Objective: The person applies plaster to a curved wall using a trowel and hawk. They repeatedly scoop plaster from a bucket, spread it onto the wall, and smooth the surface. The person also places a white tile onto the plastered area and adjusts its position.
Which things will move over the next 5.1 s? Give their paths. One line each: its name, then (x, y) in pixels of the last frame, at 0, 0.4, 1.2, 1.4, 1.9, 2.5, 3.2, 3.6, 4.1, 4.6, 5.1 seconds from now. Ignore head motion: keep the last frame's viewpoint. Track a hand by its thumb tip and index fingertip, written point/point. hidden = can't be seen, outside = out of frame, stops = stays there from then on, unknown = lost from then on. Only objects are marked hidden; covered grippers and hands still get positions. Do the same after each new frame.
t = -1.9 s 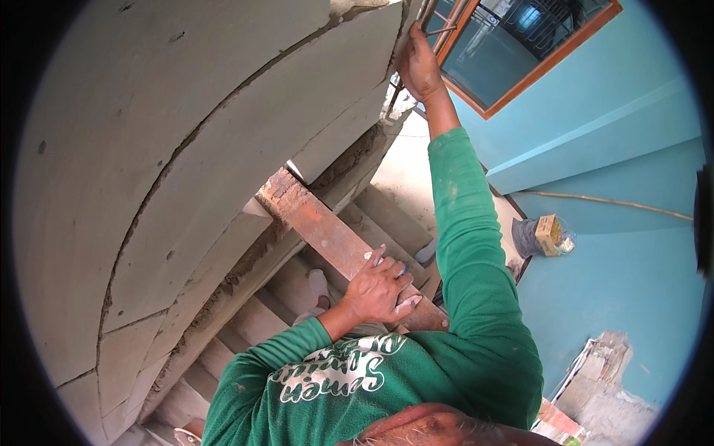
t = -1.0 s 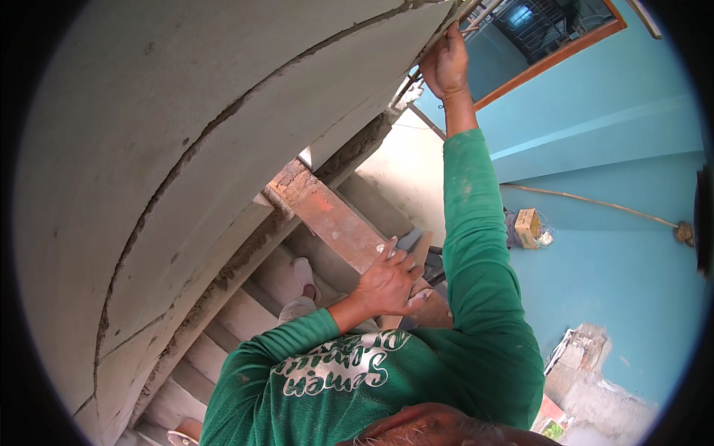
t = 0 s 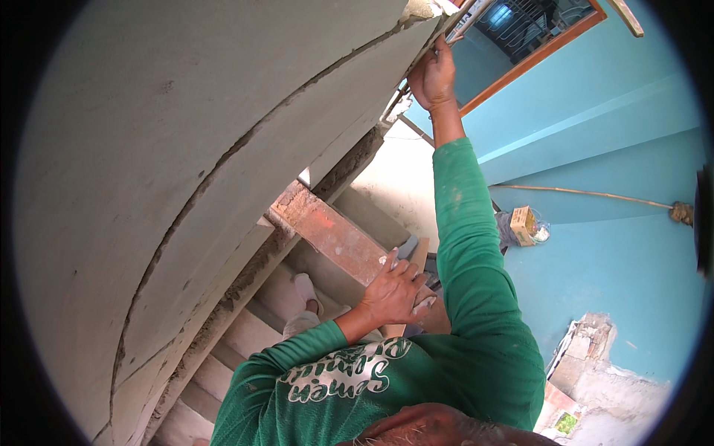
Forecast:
right hand: (439, 36)/(408, 25) (448, 42)/(415, 40) outside outside outside outside outside outside outside outside (464, 122)/(460, 104)

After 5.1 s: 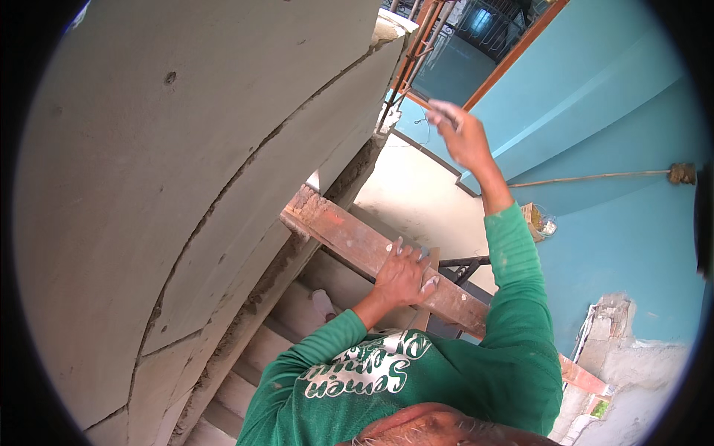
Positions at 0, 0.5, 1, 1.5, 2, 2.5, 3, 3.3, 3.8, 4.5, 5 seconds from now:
left hand: (434, 280)/(426, 258) (423, 272)/(412, 258) (489, 323)/(491, 299) (502, 365)/(514, 342) (329, 364)/(324, 365) (335, 424)/(334, 417) outside (340, 429)/(338, 437) (334, 429)/(335, 435) (335, 429)/(336, 434) (339, 421)/(328, 434)
right hand: (437, 118)/(433, 105) (498, 299)/(498, 287) (490, 320)/(491, 303) (566, 351)/(561, 321) (459, 310)/(451, 290) (278, 431)/(268, 431) outside outside outside outside outside

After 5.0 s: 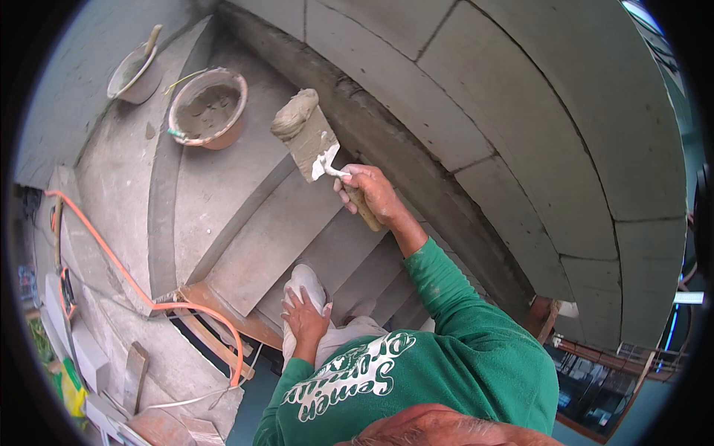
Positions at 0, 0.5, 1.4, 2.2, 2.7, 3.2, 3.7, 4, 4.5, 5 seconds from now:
wooden-handled steel trowel: (314, 148) (540, 330) (615, 350) (612, 368) (624, 350) (624, 350) (617, 358) (624, 351) (622, 351) (621, 356)
left hand: (329, 307)/(299, 287) (328, 289)/(309, 264) (331, 287)/(313, 261) (333, 286)/(315, 261) (332, 285)/(315, 261) (334, 288)/(317, 263) (334, 290)/(317, 265) (336, 284)/(320, 261) (334, 289)/(317, 264) (336, 290)/(319, 266)
right hand: (347, 179)/(339, 190) (532, 364)/(525, 359) (597, 357)/(599, 360) (597, 376)/(597, 380) (612, 362)/(612, 363) (614, 363)/(613, 364) (608, 371)/(601, 370) (612, 355)/(606, 351) (610, 351)/(603, 353) (613, 360)/(604, 362)

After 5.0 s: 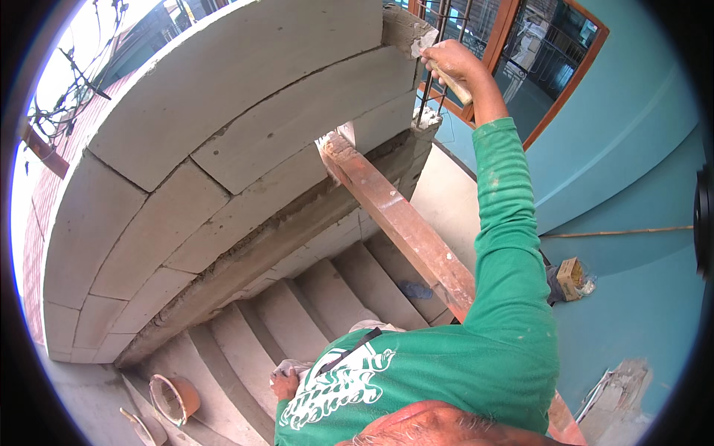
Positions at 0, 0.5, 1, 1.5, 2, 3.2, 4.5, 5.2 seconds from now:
wooden-handled steel trowel: (412, 35) (413, 7) (284, 148) (188, 357) (159, 401) (138, 434) outside (148, 416)
left hand: (294, 368)/(278, 370) (292, 366)/(276, 368) (299, 369)/(286, 375) (284, 421)/(281, 426) outside unknown
right hand: (419, 50)/(425, 64) (401, 27)/(403, 36) (301, 195)/(293, 191) (207, 353)/(214, 353) (166, 393)/(175, 394) (134, 427)/(141, 422) outside (151, 413)/(151, 407)

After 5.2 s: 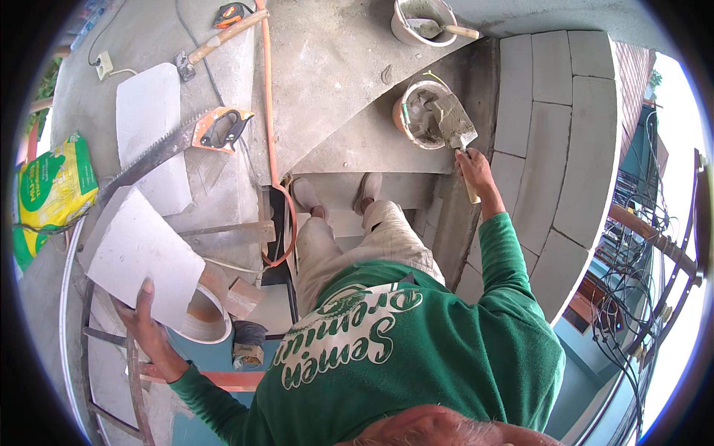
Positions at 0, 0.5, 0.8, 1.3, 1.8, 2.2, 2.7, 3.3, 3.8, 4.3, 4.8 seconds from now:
wooden-handled steel trowel: (454, 123) (428, 110) (414, 111) (413, 119) (443, 123) (454, 127) (452, 164) (469, 134) (440, 125) stops
small white cut block: (141, 256) (330, 203) (349, 207) (343, 201) (385, 151) (417, 152) (434, 147) (417, 150) (429, 164) (418, 191) (440, 222)
left hand: (144, 281)/(119, 267) (331, 207)/(306, 205) (345, 211)/(327, 207) (327, 210)/(326, 205) (369, 158)/(376, 153) (388, 150)/(407, 151) (410, 142)/(427, 140) (394, 147)/(408, 146) (431, 164)/(440, 180) (416, 202)/(423, 222) (430, 227)/(423, 243)
right hand: (455, 152)/(457, 163) (438, 122)/(438, 123) (422, 121)/(421, 122) (423, 120)/(425, 121) (459, 146)/(457, 151) (472, 151)/(476, 149) (479, 189)/(486, 177) (485, 167)/(492, 161) (455, 151)/(458, 151) (441, 227)/(418, 200) (437, 251)/(430, 222)

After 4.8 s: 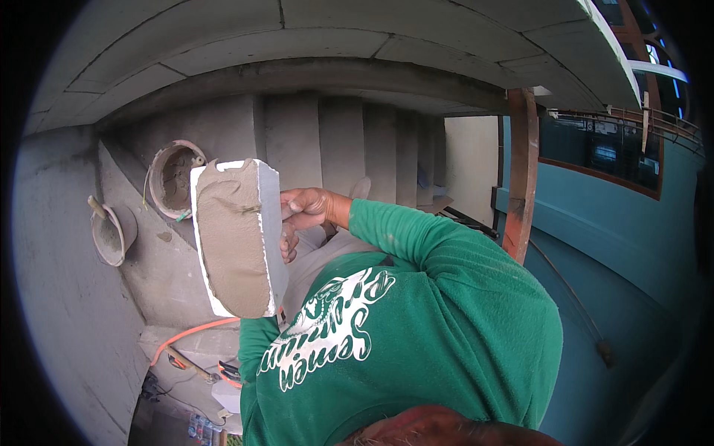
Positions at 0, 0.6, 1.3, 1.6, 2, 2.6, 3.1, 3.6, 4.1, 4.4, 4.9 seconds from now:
small white cut block: (238, 237) (404, 149) (523, 151) (558, 157) (571, 151) (579, 145) (612, 138) (626, 123) (621, 117) (624, 116) (623, 106)
left hand: (259, 227)/(291, 216) (388, 132)/(406, 139) (507, 113)/(500, 156) (501, 137)/(485, 146) (611, 152)/(611, 134) (590, 176)/(589, 145) (624, 159)/(619, 142) (642, 139)/(638, 127) (640, 137)/(637, 122) (641, 134)/(638, 120) (644, 127)/(641, 110)
right hand: (294, 204)/(259, 215) (434, 159)/(418, 145) (529, 151)/(522, 127) (567, 162)/(559, 135) (585, 174)/(582, 153) (580, 157)/(581, 146) (595, 160)/(599, 156) (528, 143)/(535, 143) stops

